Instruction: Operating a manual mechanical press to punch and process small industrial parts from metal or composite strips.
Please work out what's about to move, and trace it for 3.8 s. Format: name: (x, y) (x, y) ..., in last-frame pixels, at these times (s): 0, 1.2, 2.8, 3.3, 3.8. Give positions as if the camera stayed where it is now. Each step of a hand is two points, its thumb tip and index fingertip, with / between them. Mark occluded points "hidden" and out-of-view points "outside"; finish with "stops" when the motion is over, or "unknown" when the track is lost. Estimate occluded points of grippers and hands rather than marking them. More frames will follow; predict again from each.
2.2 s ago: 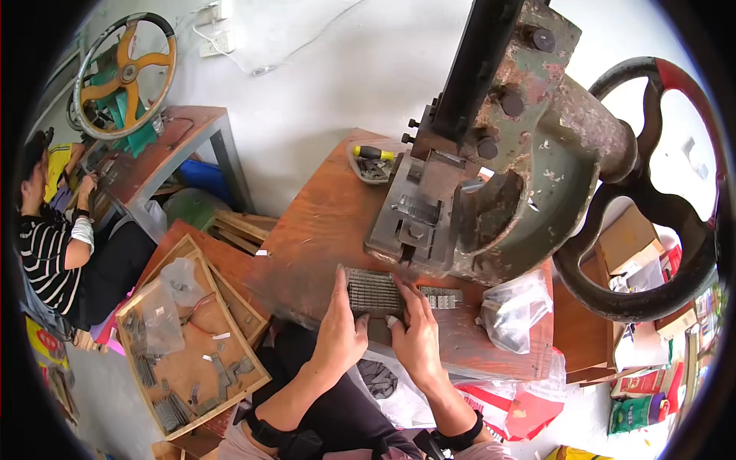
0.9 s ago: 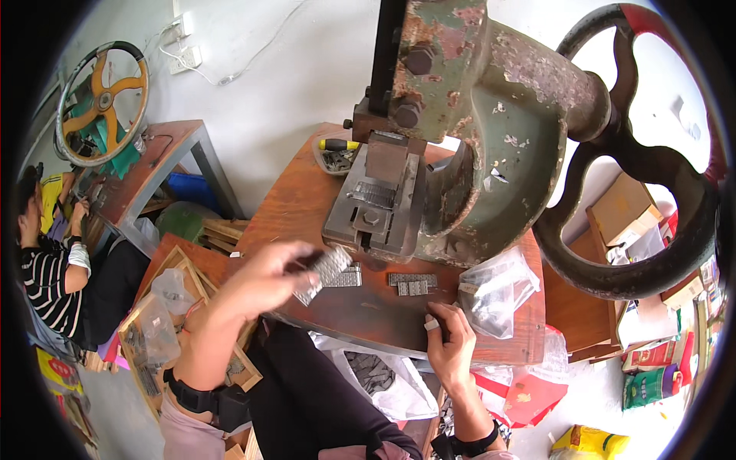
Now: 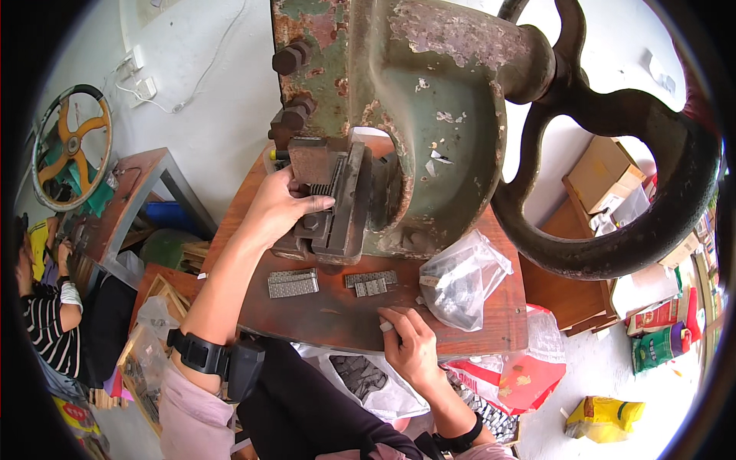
stack of metal link strips: (321, 193) (347, 194) (325, 191) (292, 179) (352, 308)
left hand: (331, 200)/(325, 174) (325, 192)/(331, 172) (333, 189)/(316, 163) (284, 191)/(276, 186) (348, 327)/(343, 293)

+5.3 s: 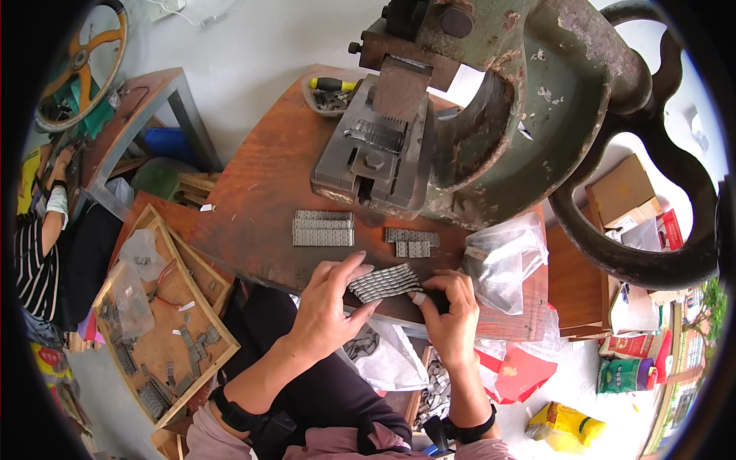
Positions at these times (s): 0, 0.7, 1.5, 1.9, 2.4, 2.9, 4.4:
stack of metal link strips: (384, 283) (385, 285) (384, 279) (362, 277) (354, 280) (362, 281) (366, 277)
left hand: (372, 303)/(361, 251) (368, 303)/(363, 260) (374, 299)/(361, 252) (355, 294)/(336, 247) (343, 299)/(328, 249) (356, 297)/(335, 247) (342, 299)/(323, 253)
right hand: (416, 294)/(429, 285) (420, 294)/(430, 286) (446, 282)/(454, 272) (446, 280)/(459, 261) (357, 322)/(336, 292) (356, 319)/(350, 293) (378, 300)/(374, 282)

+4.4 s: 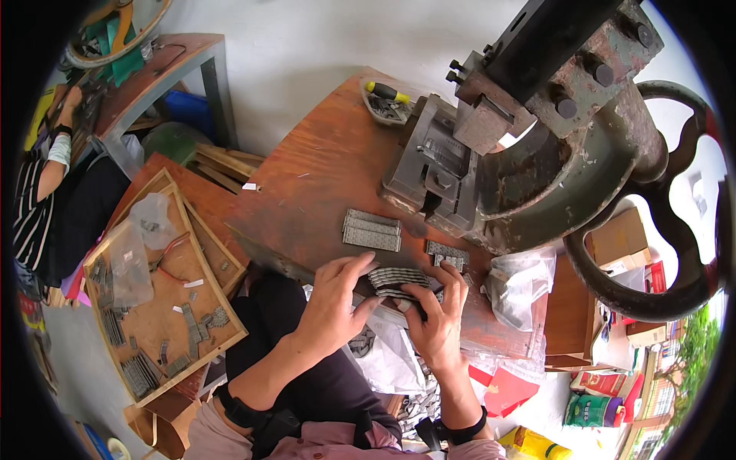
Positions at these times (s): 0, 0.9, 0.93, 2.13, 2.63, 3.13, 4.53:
stack of metal link strips: (403, 282) (395, 281) (395, 281) (380, 292) (362, 300) (370, 350) hidden
left hand: (376, 299)/(371, 254) (369, 295)/(368, 253) (369, 294)/(368, 253) (358, 293)/(366, 279) (319, 299)/(338, 301) (356, 354)/(363, 345) (216, 387)/(216, 378)
right hand: (407, 304)/(409, 287) (421, 310)/(427, 292) (421, 310)/(426, 292) (388, 354)/(391, 337) (379, 361)/(380, 343) (378, 366)/(381, 351) (189, 282)/(188, 254)

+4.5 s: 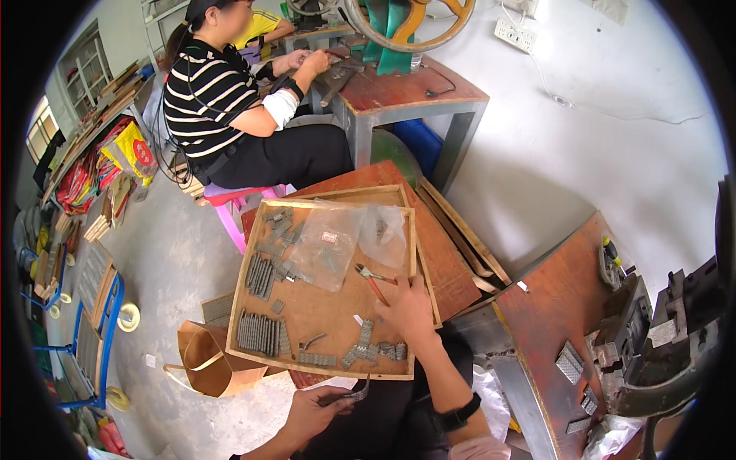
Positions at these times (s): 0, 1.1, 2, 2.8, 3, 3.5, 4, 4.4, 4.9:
single metal link strip: (351, 394) (553, 396) (555, 397) (556, 397) (557, 398) (559, 397) (562, 389) (559, 384) (553, 387)
red-handled cutting pliers: (375, 281) (553, 423) (577, 417) (565, 413) (576, 412) (564, 421) (560, 419) (562, 423) (552, 426)
left hand: (347, 400)/(350, 392) (534, 398)/(544, 385) (534, 400)/(538, 391) (534, 400)/(540, 393) (537, 403)/(547, 397) (539, 401)/(553, 394) (540, 399)/(553, 392) (538, 394)/(545, 393) (534, 392)/(537, 393)
right hand: (383, 302)/(397, 280) (539, 437)/(545, 422) (555, 435)/(571, 413) (551, 428)/(559, 412) (564, 432)/(568, 415) (563, 436)/(553, 421) (562, 442)/(544, 423) (568, 445)/(562, 422) (548, 447)/(543, 425)

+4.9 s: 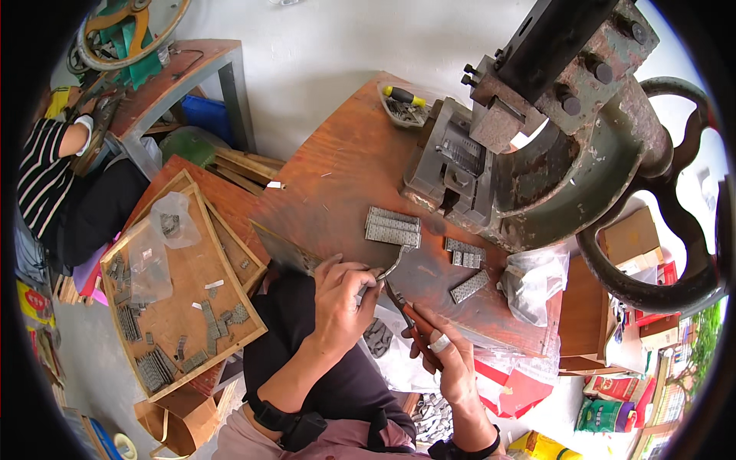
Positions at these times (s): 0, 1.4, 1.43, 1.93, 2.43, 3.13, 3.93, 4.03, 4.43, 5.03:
stack of metal link strips: (393, 227) (393, 227) (393, 227) (393, 227) (393, 227) (393, 227) (393, 227) (393, 227) (398, 226) (402, 241)
single metal link strip: (393, 264) (400, 266) (402, 266) (402, 265) (395, 270) (401, 264) (395, 246) (396, 245) (394, 247) (404, 255)
red-handled cutting pliers: (408, 313) (397, 300) (399, 302) (400, 297) (430, 297) (460, 294) (498, 290) (497, 289) (406, 363) hidden
left hand: (376, 281)/(371, 281) (378, 283)/(374, 282) (378, 283)/(374, 282) (377, 283)/(373, 282) (379, 283)/(373, 282) (377, 284)/(384, 275) (376, 250)/(374, 237) (373, 246)/(373, 225) (374, 244)/(390, 205) (382, 255)/(393, 233)
right hand: (435, 335)/(419, 310) (422, 330)/(413, 306) (424, 328)/(415, 304) (427, 323)/(419, 299) (442, 324)/(428, 294) (481, 311)/(462, 293) (517, 304)/(501, 283) (516, 306)/(498, 285) (423, 378)/(417, 357) (411, 360)/(410, 341)

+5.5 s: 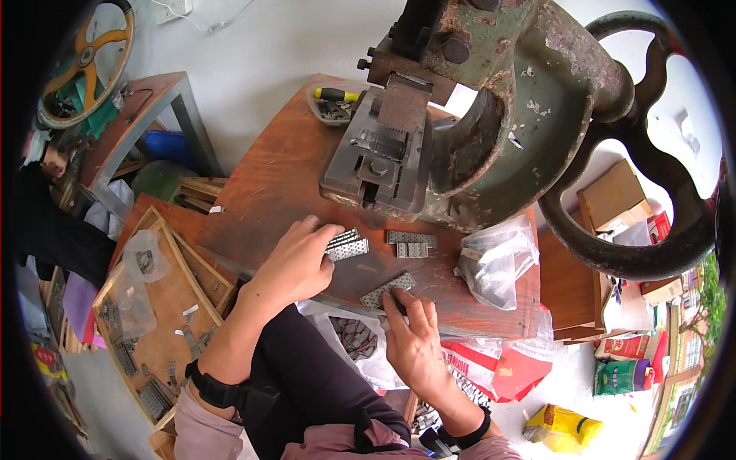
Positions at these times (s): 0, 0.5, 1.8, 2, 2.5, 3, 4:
stack of metal link strips: (344, 244) (344, 245) (343, 247) (342, 245) (342, 242) (343, 248) (342, 132)
single metal link strip: (388, 291) (372, 295) (373, 261) (369, 257) (353, 255) hidden hidden
left hand: (325, 259)/(337, 229) (327, 260)/(339, 229) (336, 261)/(338, 232) (339, 259)/(340, 232) (343, 255)/(339, 236) (337, 262)/(339, 235) (342, 145)/(340, 129)
right hand: (399, 324)/(394, 294) (396, 285)/(390, 270) (375, 269)/(375, 236) (368, 267)/(367, 236) (371, 267)/(357, 245) (404, 268)/(413, 236) (417, 267)/(427, 250)

